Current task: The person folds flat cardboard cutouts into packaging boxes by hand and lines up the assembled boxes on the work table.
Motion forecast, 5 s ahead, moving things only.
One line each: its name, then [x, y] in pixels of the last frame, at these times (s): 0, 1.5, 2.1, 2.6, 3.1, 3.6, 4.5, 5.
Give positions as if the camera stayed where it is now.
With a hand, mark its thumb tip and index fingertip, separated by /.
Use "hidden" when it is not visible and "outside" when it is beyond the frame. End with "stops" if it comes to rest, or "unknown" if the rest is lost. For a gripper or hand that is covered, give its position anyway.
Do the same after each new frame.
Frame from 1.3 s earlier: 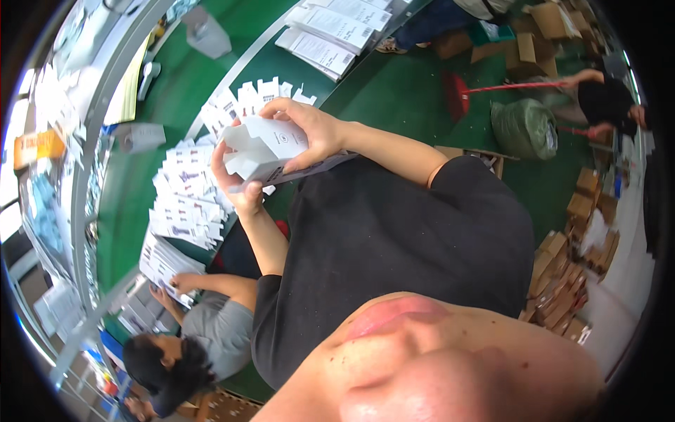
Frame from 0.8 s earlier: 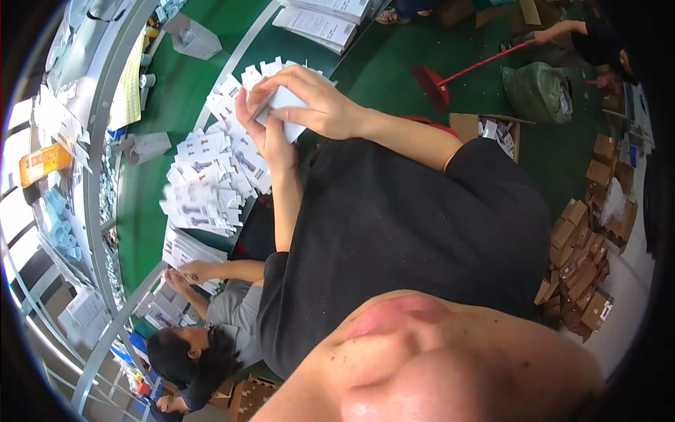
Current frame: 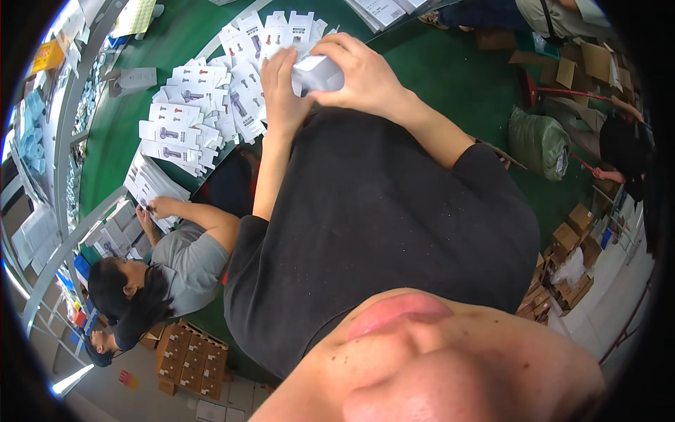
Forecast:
white printed carton: [317, 75] outside stops
white printed carton: hidden [252, 45] [273, 53] [269, 36] [293, 47] [306, 53] [331, 8] outside
left hand: [320, 87]/[296, 55] [234, 83]/[227, 54] [260, 92]/[261, 77] [270, 67]/[233, 26] [285, 41]/[275, 17] [307, 60]/[305, 51] [280, 122]/[258, 101] [325, 77]/[315, 47]
right hand: [322, 82]/[317, 52] [290, 52]/[262, 43] [288, 86]/[260, 37] [293, 56]/[284, 13] [301, 33]/[282, 19] [315, 50]/[294, 34] [341, 37]/[337, 19] [349, 30]/[344, 14]

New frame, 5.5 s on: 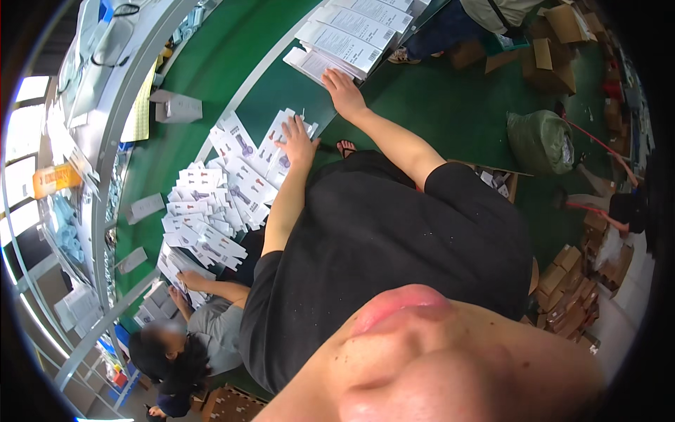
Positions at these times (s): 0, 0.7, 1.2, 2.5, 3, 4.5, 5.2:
white printed carton: [285, 142] [260, 104] [252, 143] [271, 178] [295, 151] hidden [305, 86]
white printed carton: hidden hidden [281, 93] [281, 93] [281, 93] [274, 107] [268, 125]
left hand: [315, 140]/[298, 118] [291, 140]/[267, 123] [265, 174]/[240, 154] [276, 184]/[262, 163] [310, 160]/[280, 135] [298, 169]/[285, 149] [271, 155]/[254, 136]
right hand: [329, 90]/[324, 75] [294, 152]/[270, 103] [271, 162]/[235, 128] [278, 172]/[261, 157] [292, 173]/[284, 132] [277, 96]/[267, 82] [287, 153]/[243, 106]

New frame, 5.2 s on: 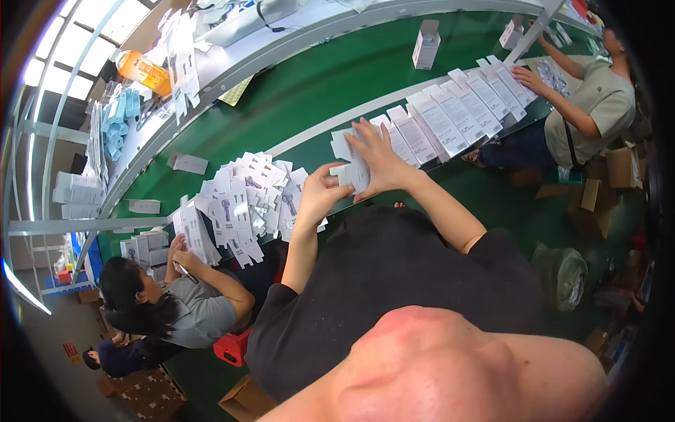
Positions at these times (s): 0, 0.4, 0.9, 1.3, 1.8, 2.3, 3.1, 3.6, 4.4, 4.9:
white printed carton: [354, 160] [341, 170] [347, 179] [360, 181] [346, 181] [378, 152] stops
white printed carton: hidden hidden hidden hidden [292, 204] [304, 200] [305, 214] [320, 214] [323, 187] [353, 159]
left hand: [347, 186]/[339, 163] [339, 188]/[318, 150] [343, 180]/[337, 155] [357, 190]/[357, 185] [355, 204]/[337, 177] [306, 228]/[303, 209] [317, 223]/[287, 197] [315, 215]/[308, 193] [330, 209]/[320, 190] [247, 197]/[238, 194]
right hand: [357, 192]/[346, 133] [352, 200]/[346, 148] [356, 175]/[345, 154] [368, 184]/[356, 159] [355, 206]/[353, 178] [367, 199]/[365, 178] [322, 226]/[315, 186] [326, 198]/[315, 186] [330, 207]/[327, 182] [377, 193]/[373, 171]

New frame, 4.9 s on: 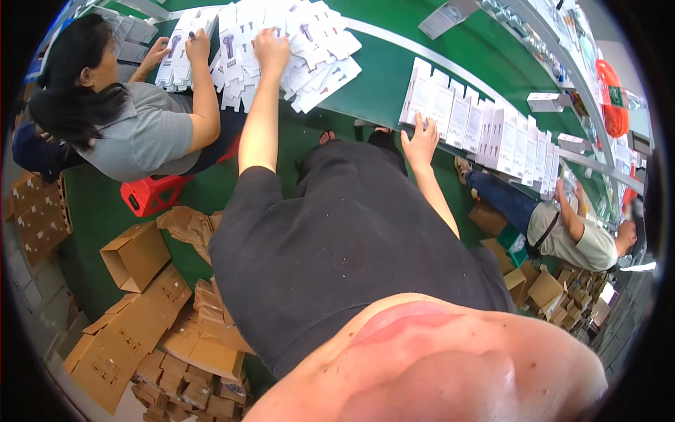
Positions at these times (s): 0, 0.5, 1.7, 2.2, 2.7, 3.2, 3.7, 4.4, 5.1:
bunch of flat carton cutouts: [308, 58] [308, 58] [306, 72] [337, 70] [358, 51] [361, 67] [357, 70] [385, 79] [382, 75]
left hand: [285, 37]/[277, 28] [254, 34]/[224, 45] [314, 93]/[310, 87] [333, 100]/[328, 91] [351, 75]/[348, 62] [347, 67]/[350, 45] [321, 65]/[327, 56] [223, 22]/outside [345, 62]/[356, 51]
right hand: [403, 131]/[417, 113] [406, 136]/[421, 115] [337, 86]/[346, 81] [375, 82]/[377, 77] [387, 81]/[407, 62] [380, 86]/[398, 71] [372, 88]/[389, 65] [383, 92]/[390, 89] [388, 84]/[400, 71]

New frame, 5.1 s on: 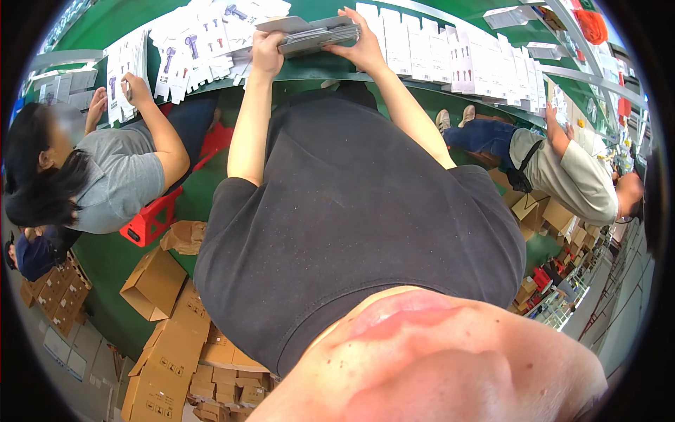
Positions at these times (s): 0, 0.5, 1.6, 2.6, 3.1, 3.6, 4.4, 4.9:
bunch of flat carton cutouts: [311, 36] [314, 36] [308, 48] [270, 20] stops
white printed carton: hidden hidden hidden [279, 30] [324, 49] [397, 79] [400, 49] [436, 48]
left hand: [278, 35]/[286, 20] [243, 39]/[247, 24] [301, 64]/[301, 46] [280, 69]/[288, 44] [290, 93]/[297, 59] [300, 91]/[283, 34] [357, 62]/[365, 30] [307, 56]/[304, 27]
right hand: [331, 41]/[340, 24] [335, 47]/[338, 35] [323, 54]/[347, 15] [350, 99]/[353, 88] [303, 75]/[301, 28] [326, 87]/[341, 33] [365, 48]/[367, 23] [420, 68]/[433, 56]

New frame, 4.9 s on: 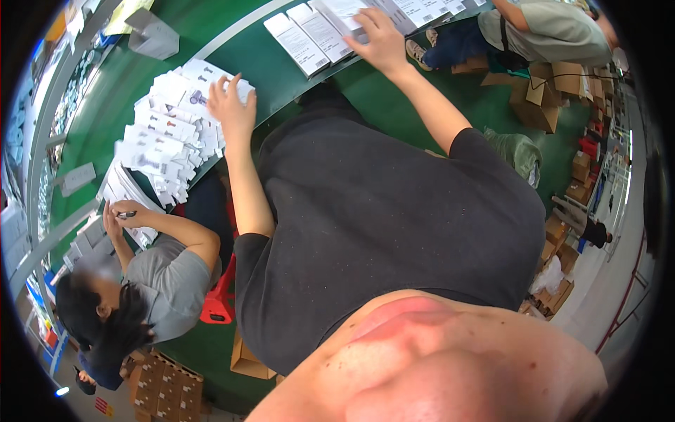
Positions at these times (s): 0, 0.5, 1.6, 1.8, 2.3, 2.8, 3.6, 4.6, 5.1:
white printed carton: [347, 14] outside stops
white printed carton: [209, 89] [209, 89] [208, 85] [249, 65] [271, 77] [242, 79] [268, 80] [356, 5] [356, 5]
left hand: [256, 94]/[235, 75] [252, 107]/[222, 87] [238, 117]/[231, 94] [243, 111]/[235, 90] [237, 115]/[233, 93] [253, 99]/[227, 75] [259, 87]/[268, 70] [243, 117]/[222, 101] [212, 124]/[203, 110]
right hand: [352, 38]/[354, 20] [305, 71]/[301, 47] [285, 86]/[276, 48] [270, 107]/[249, 59] [273, 121]/[228, 85] [259, 84]/[239, 49] [277, 73]/[260, 57] [382, 32]/[382, 28] [282, 109]/[271, 97]

